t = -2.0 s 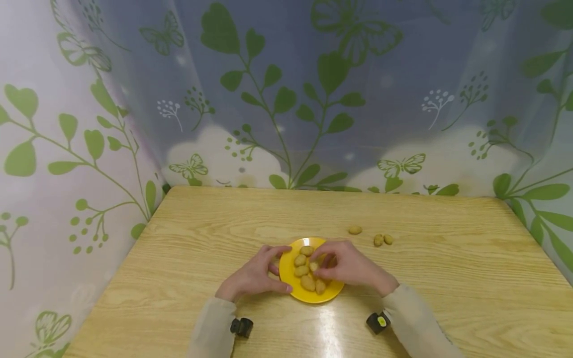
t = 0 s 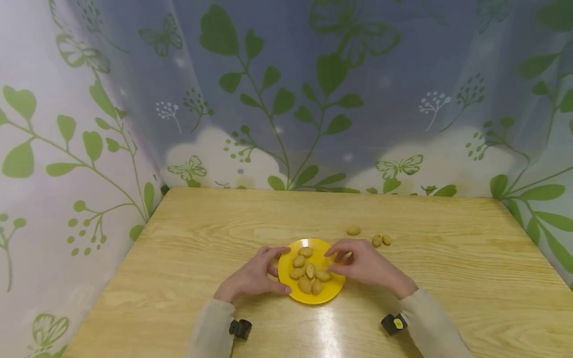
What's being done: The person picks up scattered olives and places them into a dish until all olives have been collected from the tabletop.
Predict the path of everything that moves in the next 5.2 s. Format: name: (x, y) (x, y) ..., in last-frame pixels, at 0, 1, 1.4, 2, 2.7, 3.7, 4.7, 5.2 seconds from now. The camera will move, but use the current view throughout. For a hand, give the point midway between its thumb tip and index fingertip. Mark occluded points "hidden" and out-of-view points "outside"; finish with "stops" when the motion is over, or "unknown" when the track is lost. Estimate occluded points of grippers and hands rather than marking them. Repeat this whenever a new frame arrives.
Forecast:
right hand: (326, 260) (354, 252) (368, 247) (381, 240) (385, 237) (381, 238) (382, 245) (377, 248)

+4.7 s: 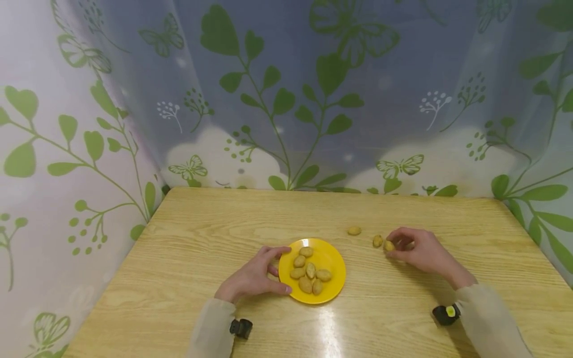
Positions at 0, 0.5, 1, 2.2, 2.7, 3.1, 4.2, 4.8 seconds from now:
yellow-green olive: (389, 246) (384, 250) (374, 254) (337, 255) (324, 256) (318, 256) (314, 261) (314, 261)
right hand: (382, 245) (378, 248) (368, 251) (334, 254) (322, 255) (316, 256) (310, 259) (311, 259)

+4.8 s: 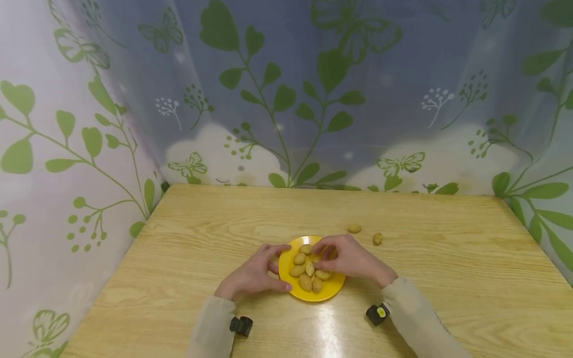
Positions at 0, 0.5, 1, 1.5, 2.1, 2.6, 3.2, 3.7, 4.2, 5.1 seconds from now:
right hand: (311, 257) (317, 254) (327, 249) (340, 247) (360, 243) (372, 240) (376, 236) (374, 235) (373, 237) (374, 244)

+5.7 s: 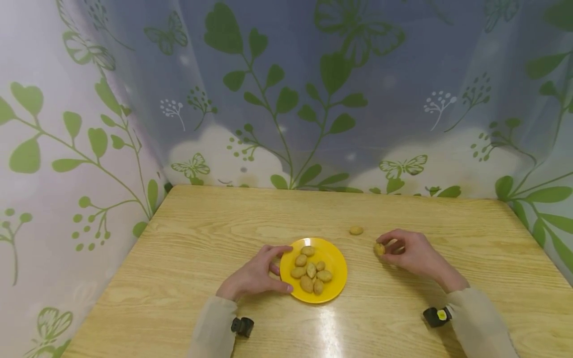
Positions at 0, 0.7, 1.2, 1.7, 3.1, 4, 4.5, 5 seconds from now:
yellow-green olive: (379, 249) (367, 254) (357, 254) (344, 254) (318, 255) (315, 257) stops
right hand: (375, 248) (364, 252) (354, 253) (341, 254) (315, 254) (312, 256) (312, 257) (317, 252)

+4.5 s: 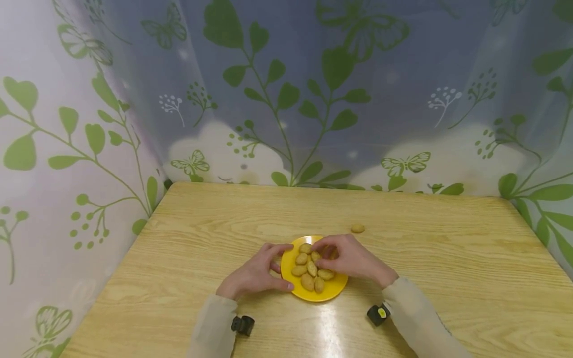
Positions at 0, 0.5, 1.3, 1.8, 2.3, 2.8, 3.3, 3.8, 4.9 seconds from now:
right hand: (312, 255) (318, 250) (340, 243) (353, 233) (357, 228) stops

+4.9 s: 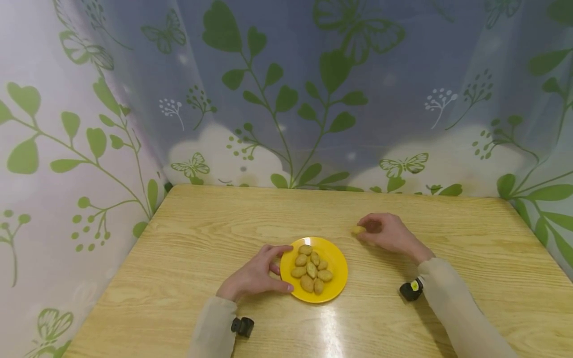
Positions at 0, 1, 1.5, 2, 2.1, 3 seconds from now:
yellow-green olive: (359, 230) (349, 243) (337, 248) (328, 249) stops
right hand: (355, 229) (346, 241) (335, 248) (326, 249) stops

